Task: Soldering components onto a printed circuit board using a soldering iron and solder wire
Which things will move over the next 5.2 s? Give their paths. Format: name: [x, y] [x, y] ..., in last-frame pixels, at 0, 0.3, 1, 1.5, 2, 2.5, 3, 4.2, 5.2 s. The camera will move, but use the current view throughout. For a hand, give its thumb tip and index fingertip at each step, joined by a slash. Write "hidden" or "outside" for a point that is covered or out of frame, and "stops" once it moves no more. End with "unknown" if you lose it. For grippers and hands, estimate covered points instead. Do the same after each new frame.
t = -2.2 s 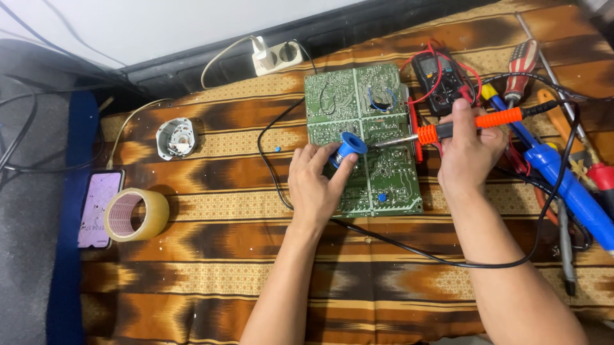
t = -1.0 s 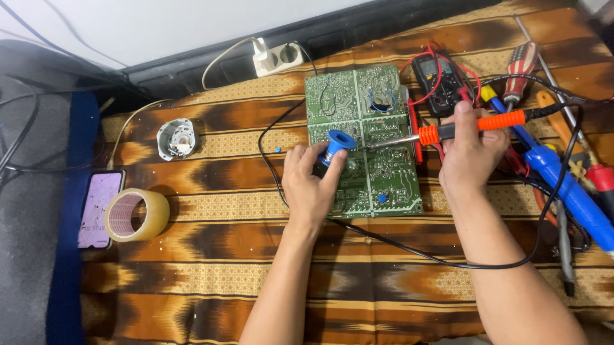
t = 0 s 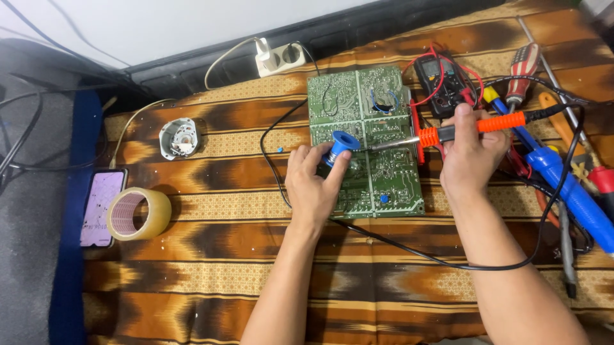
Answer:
blue solder wire spool: [342, 148] [342, 148] [346, 149] [347, 149] [346, 149] [346, 150] [346, 149] [345, 149] [322, 141]
left hand: [346, 154]/[332, 146] [347, 155]/[332, 147] [350, 157]/[335, 149] [349, 157]/[336, 148] [350, 158]/[336, 149] [349, 158]/[335, 148] [350, 157]/[336, 148] [348, 157]/[334, 146] [323, 147]/[317, 144]

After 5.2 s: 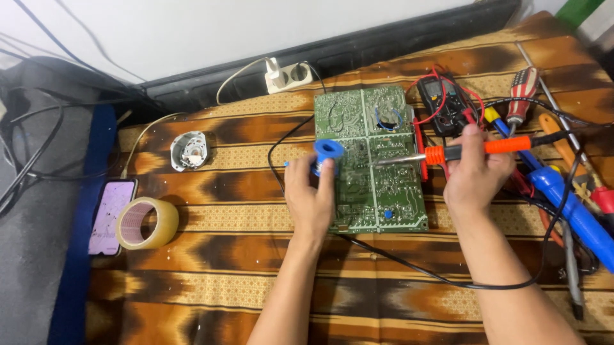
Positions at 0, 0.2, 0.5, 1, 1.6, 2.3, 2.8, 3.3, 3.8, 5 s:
orange-handled soldering iron: [457, 152] [459, 154] [460, 154] [461, 152] [465, 151] [468, 153] [473, 150] [460, 153] [455, 154] [453, 206]
blue solder wire spool: [327, 155] [294, 151] [269, 154] [332, 159] [330, 162] [339, 163] [339, 140] stops
left hand: [329, 162]/[322, 159] [287, 159]/[300, 162] [262, 153]/[273, 164] [338, 169]/[322, 154] [286, 165]/[283, 161] [325, 145]/[325, 145] [328, 116]/[330, 111] [351, 170]/[352, 161] [350, 166]/[351, 161] [352, 172]/[355, 164]
right hand: [473, 128]/[456, 146] [482, 130]/[458, 149] [483, 131]/[459, 150] [485, 130]/[462, 146] [490, 129]/[464, 143] [495, 129]/[465, 146] [505, 126]/[471, 144] [485, 129]/[459, 148] [480, 130]/[455, 147] [461, 204]/[451, 192]

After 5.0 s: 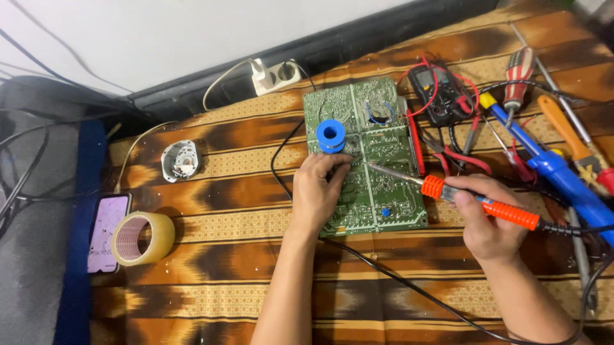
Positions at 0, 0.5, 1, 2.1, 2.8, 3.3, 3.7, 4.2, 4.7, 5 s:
orange-handled soldering iron: [455, 196] [433, 196] [432, 197] [433, 198] [455, 194] [478, 169] [478, 171] [482, 169] [499, 164] [487, 168]
right hand: [463, 192]/[452, 181] [436, 195]/[429, 186] [434, 196]/[429, 185] [435, 199]/[429, 186] [462, 194]/[453, 182] [492, 175]/[476, 159] [492, 173]/[477, 158] [497, 171]/[481, 158] [495, 171]/[499, 154] [494, 163]/[494, 167]

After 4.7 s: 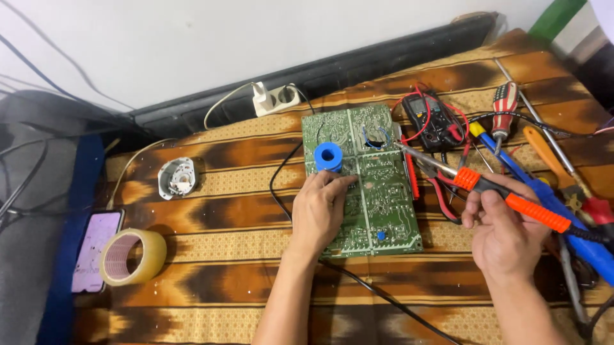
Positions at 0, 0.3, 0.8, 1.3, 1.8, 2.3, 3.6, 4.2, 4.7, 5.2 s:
orange-handled soldering iron: [489, 190] [478, 194] [450, 194] [451, 194] [447, 196] [446, 198] [447, 199] [449, 196] [454, 196] [461, 192]
left hand: [344, 186]/[353, 177] [344, 186]/[353, 176] [342, 183]/[351, 176] [340, 183]/[350, 174] [342, 184]/[351, 175] [341, 183]/[350, 175] [340, 183]/[348, 174] [342, 185]/[348, 175] [342, 185]/[346, 175] [333, 178]/[320, 152]
right hand: [486, 196]/[489, 180] [484, 188]/[484, 193] [453, 188]/[448, 185] [454, 189]/[450, 185] [448, 196]/[444, 188] [446, 199]/[444, 190] [449, 200]/[444, 191] [452, 197]/[447, 188] [456, 195]/[451, 187] [466, 193]/[459, 185]

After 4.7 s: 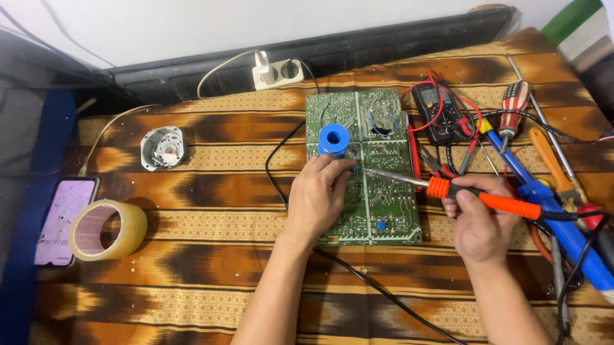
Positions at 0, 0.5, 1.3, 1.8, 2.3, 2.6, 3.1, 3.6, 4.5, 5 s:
orange-handled soldering iron: [460, 194] [469, 191] [411, 170] [406, 172] [409, 174] [450, 170] [455, 183] [447, 184] [439, 191] [440, 193]
blue solder wire spool: [333, 141] [333, 145] [349, 167] [367, 202] [354, 213] [316, 187] [333, 189] [329, 186] [331, 188] hidden
left hand: [348, 173]/[353, 163] [337, 164]/[327, 136] [360, 176]/[339, 142] [370, 209]/[369, 177] [370, 208]/[364, 191] [320, 169]/[320, 166] [334, 180]/[337, 172] [329, 179]/[331, 180] [331, 183]/[332, 184] [334, 183]/[333, 185]
right hand: [463, 193]/[458, 184] [474, 192]/[467, 182] [396, 186]/[397, 165] [390, 177]/[391, 170] [398, 177]/[403, 174] [457, 174]/[442, 162] [464, 177]/[450, 175] [454, 179]/[443, 176] [445, 184]/[434, 179] [443, 186]/[432, 179]

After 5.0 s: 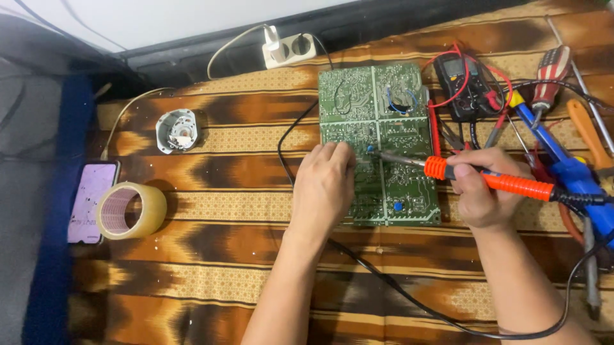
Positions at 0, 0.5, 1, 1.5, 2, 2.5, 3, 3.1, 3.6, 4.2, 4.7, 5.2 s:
orange-handled soldering iron: [460, 174] [460, 174] [463, 175] [458, 175] [459, 175] [462, 174] [456, 177] [456, 177] [441, 196] [473, 176] [472, 173] [460, 177]
left hand: [347, 165]/[346, 167] [343, 163]/[350, 167] [347, 159]/[349, 164] [346, 164]/[349, 163] [348, 166]/[348, 162] [348, 161]/[346, 160] [345, 161]/[348, 164] [346, 163]/[348, 164] [349, 165]/[345, 166] [347, 159]/[345, 159] [345, 152]/[342, 151] [349, 161]/[348, 158]
right hand: [464, 167]/[453, 159] [464, 166]/[453, 160] [467, 167]/[456, 161] [463, 167]/[452, 159] [463, 169]/[453, 161] [467, 168]/[455, 161] [460, 170]/[450, 162] [460, 171]/[451, 162] [435, 191]/[429, 183] [484, 169]/[474, 161] [478, 164]/[466, 159] [463, 167]/[454, 162]

